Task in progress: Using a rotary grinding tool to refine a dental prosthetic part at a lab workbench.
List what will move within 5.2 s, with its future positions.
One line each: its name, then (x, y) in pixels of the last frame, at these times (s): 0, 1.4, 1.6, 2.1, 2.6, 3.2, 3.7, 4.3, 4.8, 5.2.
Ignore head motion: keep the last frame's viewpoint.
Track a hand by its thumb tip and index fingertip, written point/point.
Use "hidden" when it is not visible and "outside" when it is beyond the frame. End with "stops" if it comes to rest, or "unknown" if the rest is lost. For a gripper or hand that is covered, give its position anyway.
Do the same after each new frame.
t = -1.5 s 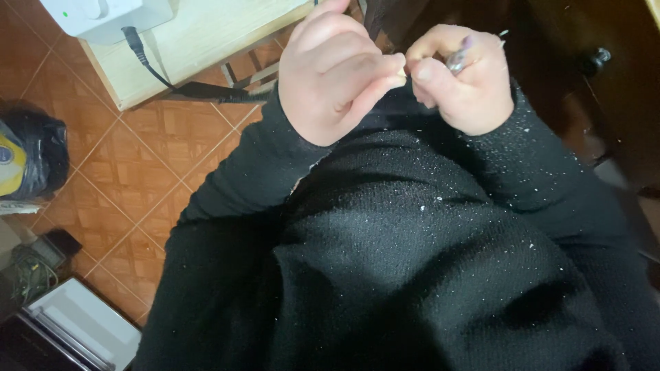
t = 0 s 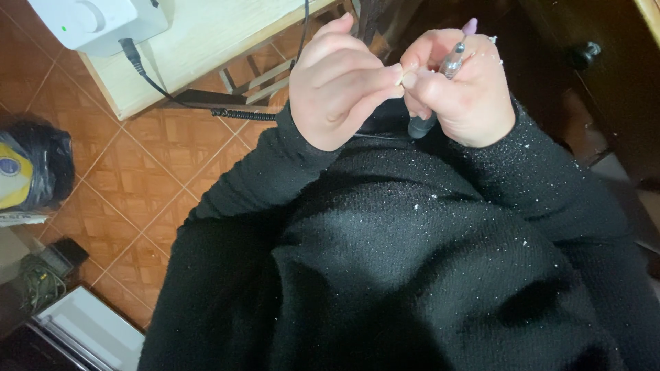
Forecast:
rotary grinding handpiece with pink bit: (450, 66) (450, 73) (449, 78) (450, 77) (425, 103) (425, 107) (423, 107) (423, 107) (425, 104) (427, 101)
small ivory prosthetic tooth: (400, 79) (402, 84) (400, 92) (401, 98) (409, 106) stops
left hand: (391, 89)/(397, 71) (393, 91)/(399, 73) (393, 97)/(394, 85) (395, 101)/(399, 89) (403, 108)/(403, 91) (406, 115)/(408, 104) (405, 116)/(406, 106) (407, 114)/(403, 102) (399, 110)/(398, 99) (398, 104)/(405, 97)
right hand: (405, 74)/(405, 80) (408, 79)/(408, 87) (405, 86)/(406, 90) (403, 93)/(405, 92) (397, 110)/(409, 103) (403, 118)/(391, 102) (401, 129)/(386, 101) (399, 121)/(387, 102) (395, 110)/(408, 107) (392, 112)/(411, 103)

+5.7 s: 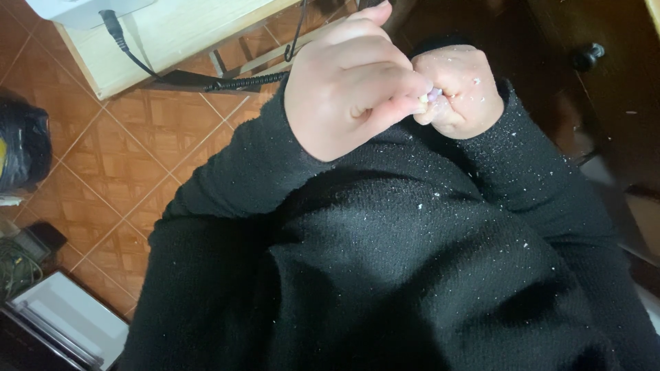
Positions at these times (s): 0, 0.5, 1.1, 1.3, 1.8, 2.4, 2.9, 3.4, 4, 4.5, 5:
rotary grinding handpiece with pink bit: (436, 93) (437, 89) (437, 91) (437, 88) (434, 90) (434, 94) (437, 90) (441, 86) (444, 91) (444, 95) (454, 88)
left hand: (408, 94)/(416, 87) (409, 92)/(416, 91) (409, 90)/(407, 89) (410, 90)/(408, 89) (409, 91)/(414, 86) (410, 96)/(411, 87) (410, 91)/(414, 85) (410, 92)/(420, 90) (416, 94)/(421, 92) (416, 97)/(420, 92) (403, 98)/(394, 93)
right hand: (401, 109)/(424, 98) (401, 107)/(431, 94) (403, 114)/(437, 90) (404, 113)/(440, 88) (400, 106)/(424, 94) (405, 109)/(402, 90) (405, 99)/(423, 96) (408, 98)/(432, 95) (406, 102)/(435, 95) (409, 114)/(438, 94) (411, 109)/(424, 95)

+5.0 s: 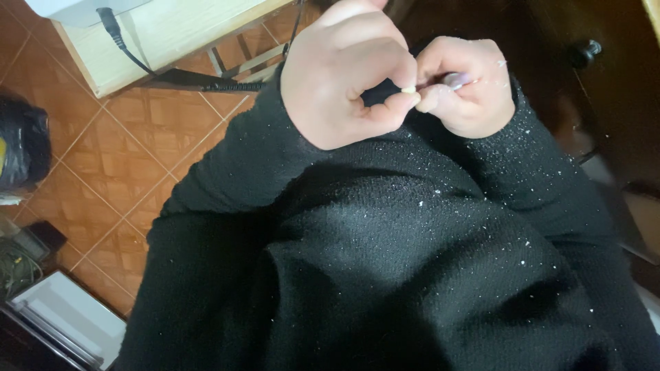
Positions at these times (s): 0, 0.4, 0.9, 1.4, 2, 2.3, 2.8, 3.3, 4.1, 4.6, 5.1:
rotary grinding handpiece with pink bit: (453, 80) (466, 66) (470, 56) (466, 59) (464, 58) (449, 80) (449, 85) (448, 84) (448, 82) (447, 79) (445, 86)
small ivory prosthetic tooth: (409, 89) (407, 73) (424, 63) (421, 69) (426, 73) (433, 82) (438, 88) (438, 87) (437, 83) (437, 86) (434, 91)
left hand: (402, 88)/(392, 82) (402, 73)/(398, 67) (403, 68)/(420, 52) (409, 69)/(413, 58) (412, 78)/(426, 58) (417, 89)/(431, 71) (428, 99)/(441, 82) (428, 100)/(442, 80) (429, 88)/(436, 76) (420, 91)/(438, 75) (418, 92)/(430, 84)
right hand: (409, 101)/(423, 89) (416, 77)/(413, 76) (435, 54)/(426, 64) (434, 61)/(425, 73) (435, 65)/(428, 80) (422, 78)/(434, 82) (429, 93)/(411, 85) (436, 97)/(402, 85) (428, 90)/(415, 91) (422, 93)/(416, 79) (423, 100)/(410, 83)

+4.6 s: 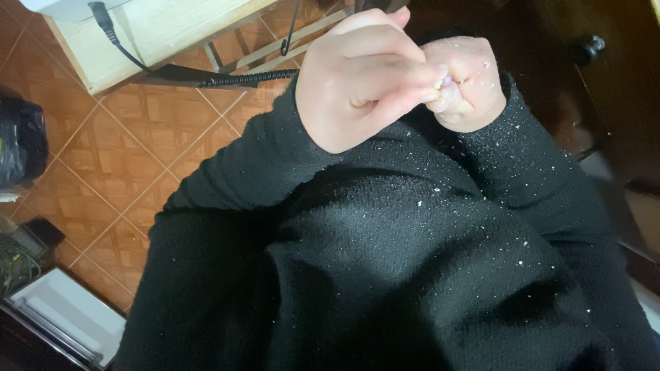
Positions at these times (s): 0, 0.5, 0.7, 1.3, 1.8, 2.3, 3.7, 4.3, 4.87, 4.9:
rotary grinding handpiece with pink bit: (447, 80) (445, 87) (446, 90) (426, 68) (359, 119) (369, 119) (501, 78) (496, 73) stops
small ivory prosthetic tooth: (437, 86) (435, 90) (437, 93) (493, 118) (432, 127) (457, 132) (450, 79) (453, 82) (459, 86) (459, 87)
left hand: (421, 91)/(439, 75) (419, 91)/(431, 83) (422, 94)/(432, 83) (388, 78)/(386, 70) (401, 38)/(457, 77) (441, 116)/(430, 129) (430, 82)/(455, 65) (443, 84)/(455, 69) (448, 93)/(465, 74) (448, 94)/(465, 75)
right hand: (422, 94)/(416, 80) (423, 100)/(409, 84) (419, 102)/(408, 85) (391, 93)/(403, 94) (337, 133)/(344, 120) (343, 77)/(345, 68) (459, 75)/(450, 79) (465, 74)/(452, 84) (471, 80)/(458, 84) (468, 80)/(457, 84)

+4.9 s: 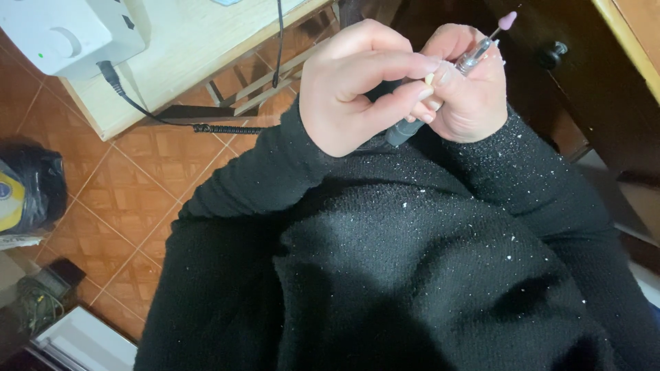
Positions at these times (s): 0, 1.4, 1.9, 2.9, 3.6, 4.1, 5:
rotary grinding handpiece with pink bit: (466, 64) (435, 93) (432, 92) (433, 91) stops
small ivory prosthetic tooth: (429, 78) (424, 93) stops
left hand: (418, 86)/(430, 65) (415, 100)/(420, 86) (415, 100)/(419, 89) (416, 98)/(418, 89) (417, 96)/(418, 88) (417, 94)/(415, 87) (416, 93)/(421, 82)
right hand: (438, 71)/(430, 77) (409, 105)/(399, 92) (409, 104)/(397, 91) (410, 103)/(401, 93) (405, 105)/(407, 90) (410, 106)/(412, 94) (406, 105)/(424, 95)

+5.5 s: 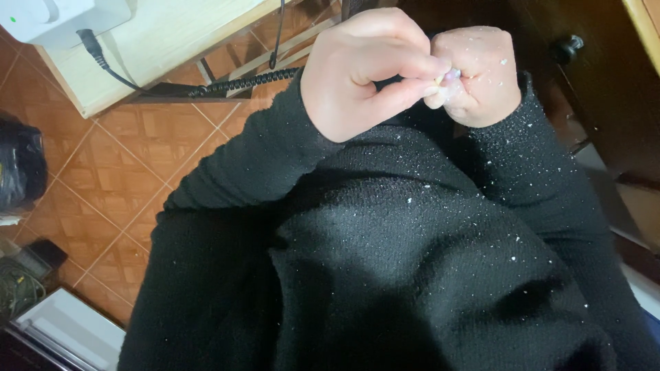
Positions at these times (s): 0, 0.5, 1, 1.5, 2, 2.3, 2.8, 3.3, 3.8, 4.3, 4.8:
rotary grinding handpiece with pink bit: (453, 75) (453, 76) (448, 77) (447, 78) (449, 76) (450, 76) (448, 78) (448, 79) (444, 80) (447, 82) (468, 76)
left hand: (432, 79)/(440, 67) (430, 80)/(439, 69) (425, 87)/(434, 76) (426, 87)/(431, 76) (429, 89)/(435, 75) (429, 85)/(436, 74) (431, 87)/(435, 75) (428, 88)/(433, 76) (426, 87)/(430, 75) (419, 86)/(423, 77) (421, 83)/(419, 72)
right hand: (416, 92)/(445, 79) (418, 88)/(446, 80) (418, 91)/(418, 86) (420, 91)/(410, 85) (425, 90)/(420, 93) (416, 93)/(419, 83) (415, 89)/(425, 86) (421, 92)/(426, 83) (418, 89)/(427, 84) (416, 90)/(436, 83) (434, 88)/(437, 79)

